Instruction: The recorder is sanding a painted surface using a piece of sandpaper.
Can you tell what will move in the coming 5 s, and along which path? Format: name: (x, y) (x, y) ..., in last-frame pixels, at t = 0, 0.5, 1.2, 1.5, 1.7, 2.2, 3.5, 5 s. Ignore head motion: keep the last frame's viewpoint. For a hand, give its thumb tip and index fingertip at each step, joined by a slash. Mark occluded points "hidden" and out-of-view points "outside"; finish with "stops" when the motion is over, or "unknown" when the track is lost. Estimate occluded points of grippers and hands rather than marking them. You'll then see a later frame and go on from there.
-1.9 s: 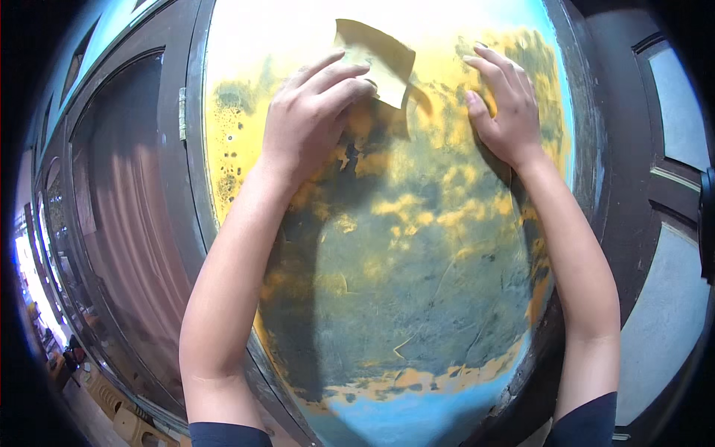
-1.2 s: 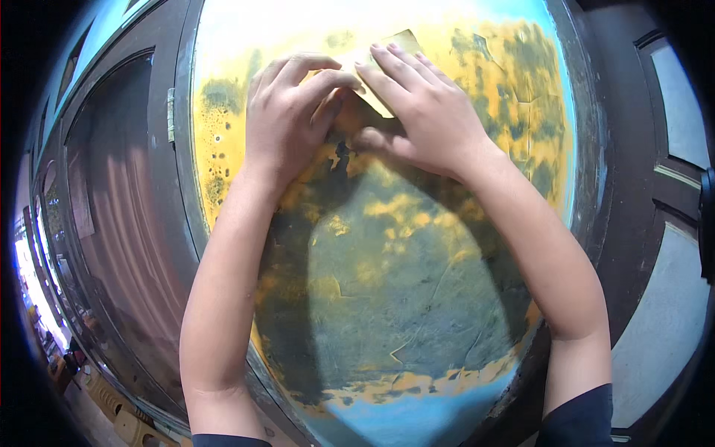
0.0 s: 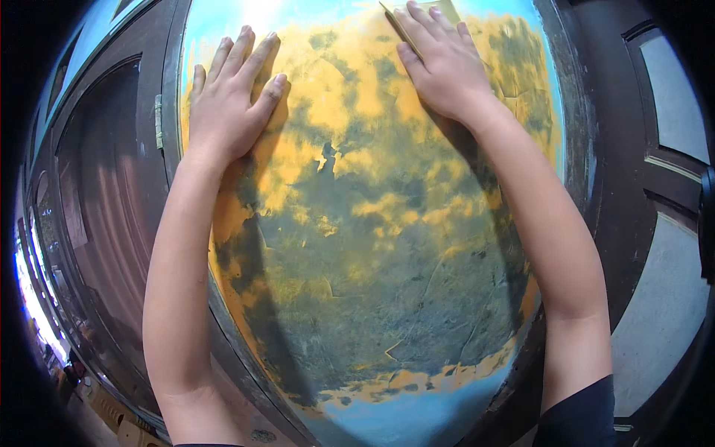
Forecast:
folded yellow sandpaper: (425, 25) (396, 39) (411, 34) (406, 36) (463, 8) (445, 24) (419, 22) (418, 17)
right hand: (392, 53)/(387, 17) (394, 63)/(382, 26) (403, 58)/(388, 22) (399, 54)/(389, 22) (434, 24)/outside (436, 42)/(430, 4) (420, 34)/(412, 3) (405, 34)/(397, 5)

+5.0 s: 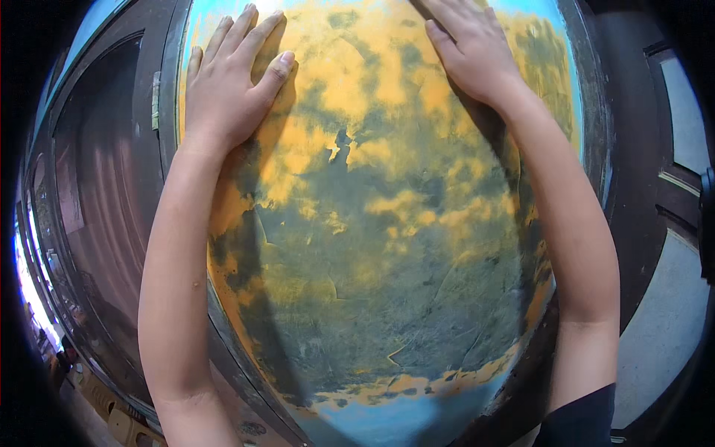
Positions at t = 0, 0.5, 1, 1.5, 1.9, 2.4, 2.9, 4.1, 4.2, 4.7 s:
folded yellow sandpaper: (449, 4) (445, 32) (439, 64) (426, 226) (428, 370) (495, 341) (499, 308) (492, 348) (494, 344) (502, 345)
left hand: (284, 60)/(278, 15) (285, 61)/(277, 16) (278, 94)/(261, 50) (317, 322)/(297, 281) (324, 397)/(317, 378) (328, 406)/(318, 387) (320, 353)/(314, 326) unknown
right hand: (434, 21)/outside (431, 14)/outside (423, 56)/(411, 22) (417, 262)/(394, 234) (409, 385)/(398, 376) (469, 357)/(479, 336) (471, 328)/(481, 305) (458, 354)/(482, 332) (459, 349)/(483, 325) (472, 354)/(497, 334)

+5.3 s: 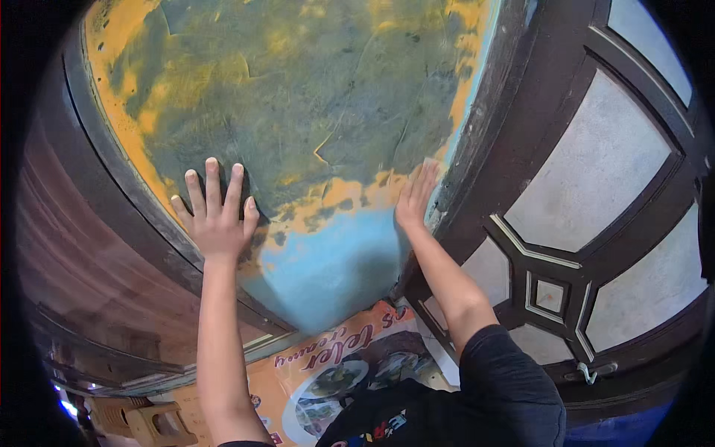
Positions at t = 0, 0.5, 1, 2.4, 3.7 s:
folded yellow sandpaper: (429, 173) (432, 174) (424, 158) (369, 183) (337, 207)
right hand: (403, 182)/(423, 160) (413, 176)/(432, 157) (399, 176)/(417, 152) (349, 208)/(351, 181) (321, 232)/(317, 206)

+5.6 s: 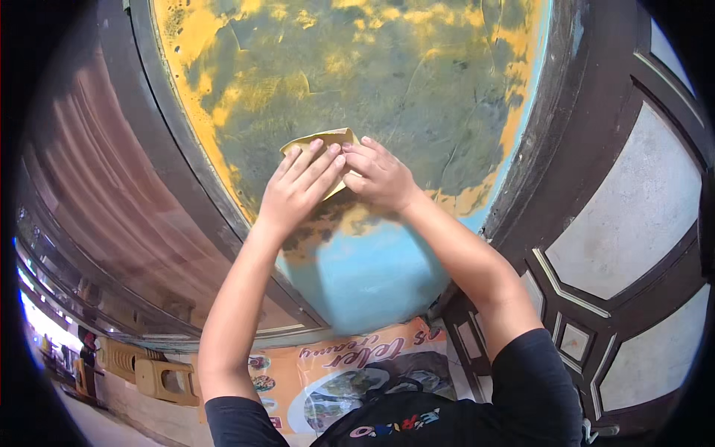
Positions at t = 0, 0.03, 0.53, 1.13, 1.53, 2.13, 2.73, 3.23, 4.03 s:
folded yellow sandpaper: (321, 156) (319, 157) (306, 198) (320, 235) (345, 258) (323, 239) (328, 259) (320, 239) (322, 255)
left hand: (323, 181)/(339, 155) (321, 178)/(338, 152) (310, 216)/(324, 195) (329, 255)/(324, 227) (352, 270)/(347, 247) (345, 258)/(325, 237) (343, 270)/(326, 250) (338, 259)/(319, 237) (338, 267)/(318, 247)
right hand: (352, 180)/(347, 176) (352, 179)/(347, 176) (396, 146)/(388, 119) unknown

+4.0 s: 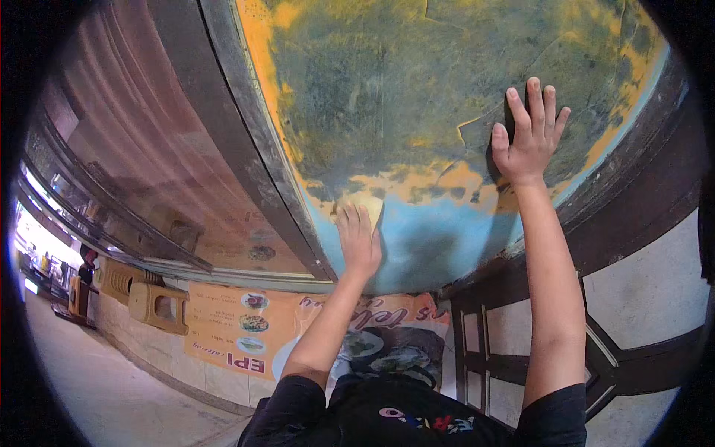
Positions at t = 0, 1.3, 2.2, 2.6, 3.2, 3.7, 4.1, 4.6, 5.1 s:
folded yellow sandpaper: (361, 212) (367, 217) (365, 202) (367, 208) (360, 215) (368, 228) (367, 213) (375, 211) (363, 215)
left hand: (374, 230)/(359, 203) (378, 236)/(365, 209) (378, 223)/(363, 196) (380, 228)/(367, 200) (375, 233)/(360, 208) (377, 243)/(366, 217) (372, 232)/(365, 202) (376, 230)/(370, 202) (380, 234)/(364, 208)

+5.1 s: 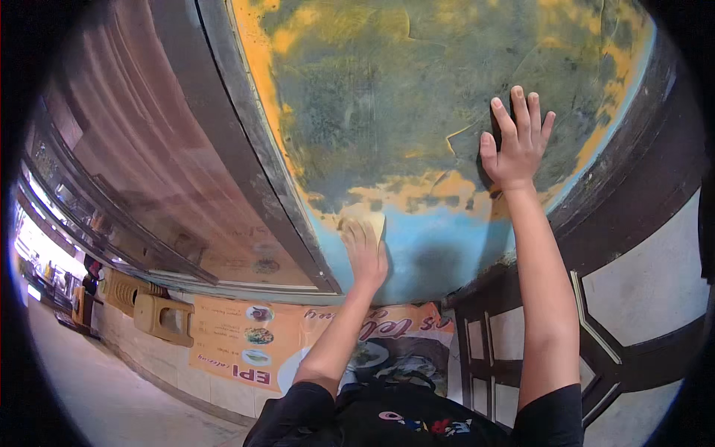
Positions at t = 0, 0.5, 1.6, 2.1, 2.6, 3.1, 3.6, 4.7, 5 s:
folded yellow sandpaper: (362, 226) (363, 212) (384, 227) (393, 233) (394, 215) (386, 228) (387, 233) (396, 236) (390, 212)
left hand: (379, 244)/(362, 219) (381, 235)/(362, 211) (400, 241)/(386, 220) (404, 249)/(396, 224) (405, 238)/(399, 213) (390, 248)/(385, 223) (395, 249)/(391, 222) (403, 252)/(396, 226) (407, 237)/(392, 212)

